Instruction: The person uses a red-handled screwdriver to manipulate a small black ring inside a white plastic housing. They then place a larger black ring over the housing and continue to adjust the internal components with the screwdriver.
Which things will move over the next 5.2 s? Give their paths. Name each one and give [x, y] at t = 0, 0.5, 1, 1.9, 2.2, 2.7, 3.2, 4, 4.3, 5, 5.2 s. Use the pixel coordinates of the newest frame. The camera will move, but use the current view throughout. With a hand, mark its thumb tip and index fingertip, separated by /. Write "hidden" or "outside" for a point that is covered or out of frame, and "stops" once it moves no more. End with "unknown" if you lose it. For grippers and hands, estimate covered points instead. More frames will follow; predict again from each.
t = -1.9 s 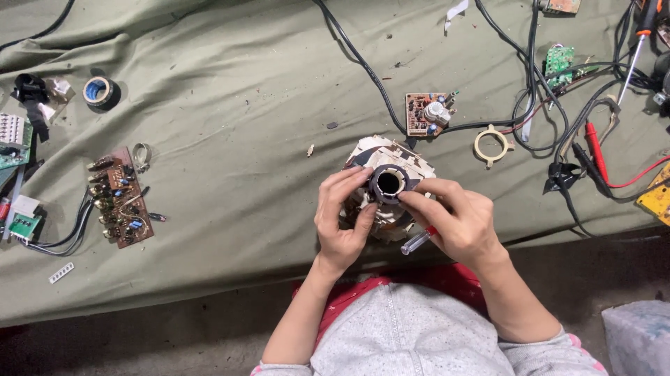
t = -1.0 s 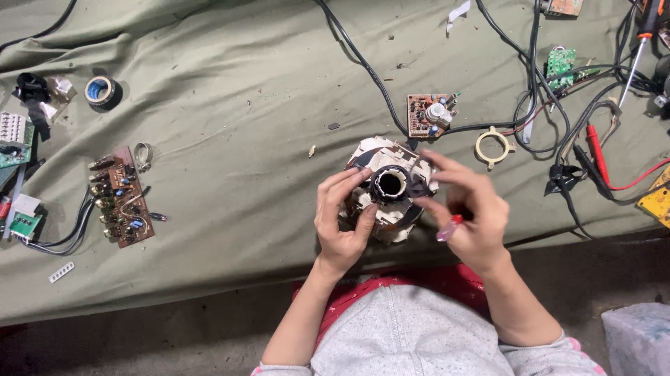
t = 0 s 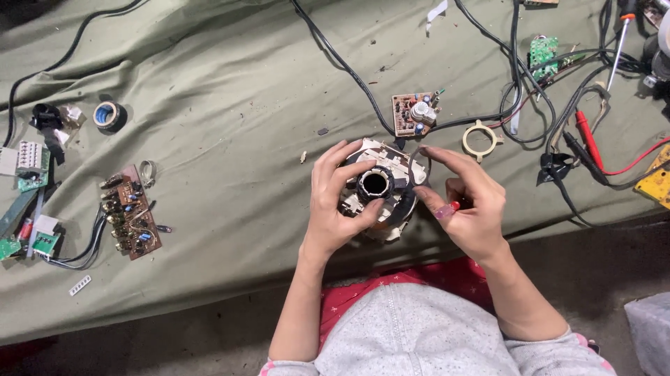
red and clear handled screwdriver: [452, 208] [407, 220] [400, 207] [408, 202] [411, 231] [410, 239] [406, 236] [477, 189] [480, 182] [407, 146] [434, 190]
white plastic housing with copper coils: [377, 189] [371, 190] [367, 194] [369, 196] [368, 195] [373, 193] [376, 192] [373, 193] [370, 192] [362, 193] [365, 192]
black tabbed ring: [420, 167] [372, 184] stops
left hand: [388, 202]/[373, 162] [377, 205]/[369, 160] [369, 208]/[357, 155] [369, 203]/[368, 164] [369, 204]/[356, 164] [375, 204]/[359, 180] [370, 202]/[360, 183] [381, 201]/[366, 169] [360, 193]/[366, 169] [365, 198]/[368, 168] [366, 199]/[367, 168]
right hand: [418, 185]/[431, 151] [375, 200]/[371, 170] [380, 205]/[367, 164] [375, 202]/[377, 166] [378, 201]/[381, 192] [392, 205]/[383, 203] [390, 203]/[385, 202] [435, 195]/[441, 166] [472, 193]/[454, 197] [399, 155]/[387, 167] [421, 185]/[406, 187]

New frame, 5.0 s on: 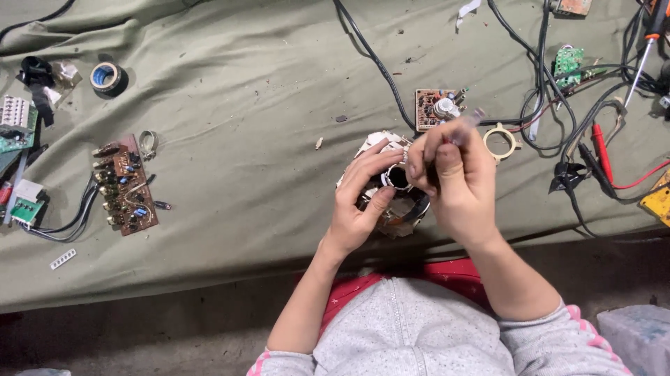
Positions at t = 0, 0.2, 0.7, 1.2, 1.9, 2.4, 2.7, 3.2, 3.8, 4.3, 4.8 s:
red and clear handled screwdriver: [456, 137] [480, 185] [479, 193] [474, 193] [423, 128] [472, 210] [482, 214] [485, 216] [457, 197] [423, 230] [438, 221]
left hand: [396, 188]/[400, 158] [397, 189]/[399, 158] [395, 191]/[398, 159] [393, 189]/[398, 158] [400, 188]/[394, 166] [403, 198]/[399, 160] [404, 199]/[400, 162] [404, 200]/[400, 163] [398, 202]/[393, 154] [406, 202]/[397, 154] [400, 200]/[398, 156]
right hand: [451, 145]/[429, 158] [469, 179]/[448, 180] [478, 189]/[450, 191] [476, 195]/[445, 194] [419, 127]/[406, 139] [476, 214]/[443, 217] [490, 223]/[460, 217] [493, 224]/[462, 215] [419, 202]/[429, 183] [419, 210]/[414, 204] [424, 190]/[417, 192]

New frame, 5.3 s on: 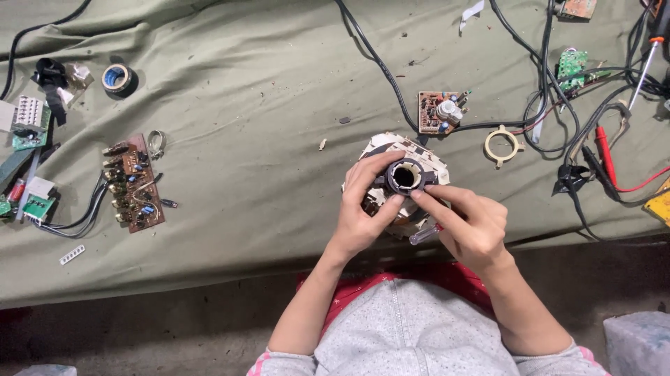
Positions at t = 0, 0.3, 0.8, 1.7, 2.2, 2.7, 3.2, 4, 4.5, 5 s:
red and clear handled screwdriver: [435, 230] [426, 237] [409, 237] [414, 244] [427, 253] [434, 248] [434, 253] [438, 251] [441, 250] [498, 168]
white plastic housing with copper coils: [401, 183] [401, 185] [402, 185] [404, 193] [402, 192] [400, 190] [401, 194] [402, 198] [402, 188] [403, 192]
black tabbed ring: [404, 176] [404, 177] [404, 178] [404, 185] [403, 192] [403, 192] [404, 196] [407, 203] [404, 191] [403, 190]
left hand: [404, 198]/[399, 156] [405, 198]/[400, 155] [394, 195]/[401, 155] [394, 198]/[391, 160] [387, 195]/[389, 163] [383, 175]/[386, 166] [384, 172]/[391, 168] [386, 161]/[382, 163] [410, 197]/[406, 164] [406, 207]/[410, 168]
right hand: [444, 205]/[413, 193] [441, 218]/[414, 198] [437, 215]/[415, 199] [423, 227]/[417, 207] [421, 231]/[413, 216] [421, 226]/[420, 212] [419, 234]/[423, 218] [419, 251]/[425, 241] [425, 232]/[422, 213] [502, 166]/[497, 146]

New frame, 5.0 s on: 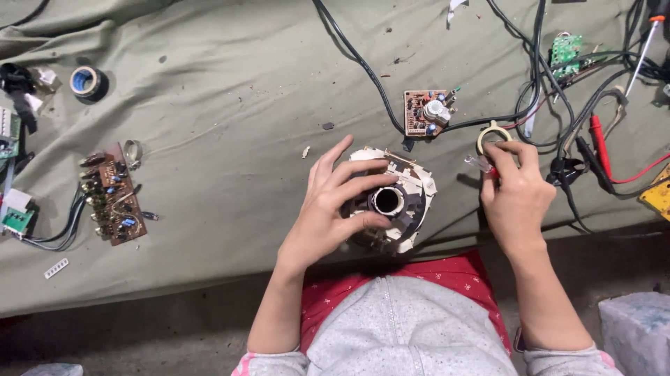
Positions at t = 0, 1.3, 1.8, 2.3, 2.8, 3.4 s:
red and clear handled screwdriver: [488, 169] [440, 226] [439, 223] [444, 213] [457, 200] [454, 214]
cream plastic ring with tabs: [494, 141] [385, 203] [387, 201] stops
left hand: [389, 221]/[392, 180] [393, 229]/[365, 169] [395, 221]/[372, 173] [395, 217]/[371, 173] [392, 219]/[378, 180] [385, 213]/[372, 190]
right hand: [493, 167]/[487, 146] [411, 208]/[399, 199] [409, 203]/[402, 180] [410, 197]/[403, 176] [431, 191]/[416, 186] [424, 212]/[418, 185]

